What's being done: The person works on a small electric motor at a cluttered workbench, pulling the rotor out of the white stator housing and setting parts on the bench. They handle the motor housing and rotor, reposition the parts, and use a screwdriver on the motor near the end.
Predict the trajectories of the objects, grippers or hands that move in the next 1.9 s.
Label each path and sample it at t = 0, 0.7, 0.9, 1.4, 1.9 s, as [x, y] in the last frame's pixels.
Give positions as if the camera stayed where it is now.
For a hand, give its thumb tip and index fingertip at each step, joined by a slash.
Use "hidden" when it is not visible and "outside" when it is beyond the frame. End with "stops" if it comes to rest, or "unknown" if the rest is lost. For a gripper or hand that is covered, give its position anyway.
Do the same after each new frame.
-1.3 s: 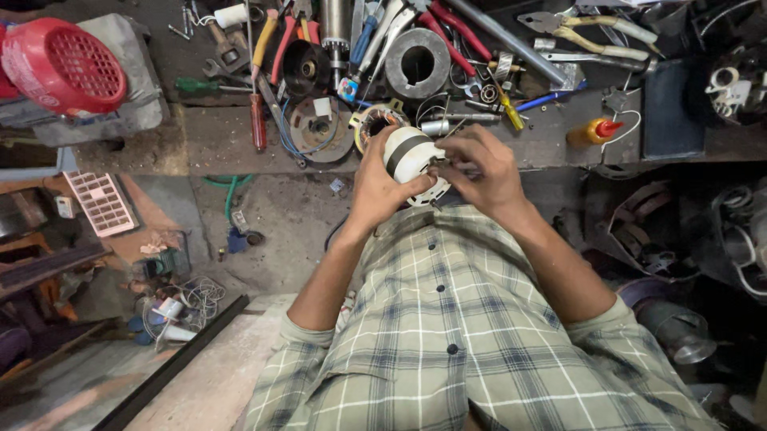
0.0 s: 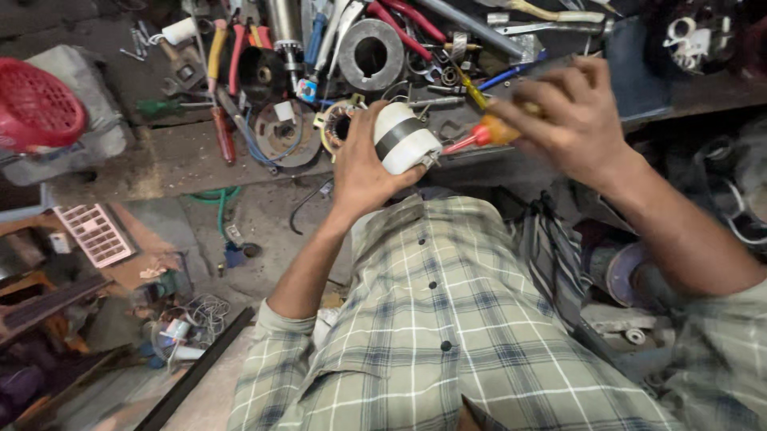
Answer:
white electric motor with dark band: [405, 139] [404, 139] [404, 140] [405, 139] [369, 146]
yellow oil bottle with red nozzle: [501, 127] [479, 123] [474, 121] [475, 123] [566, 96]
left hand: [421, 169]/[386, 102] [420, 173]/[385, 99] [422, 175]/[386, 101] [423, 176]/[388, 99] [384, 159]/[340, 111]
right hand: [513, 140]/[497, 107] [497, 116]/[461, 111] [490, 114]/[455, 108] [497, 116]/[458, 110] [539, 107]/[580, 79]

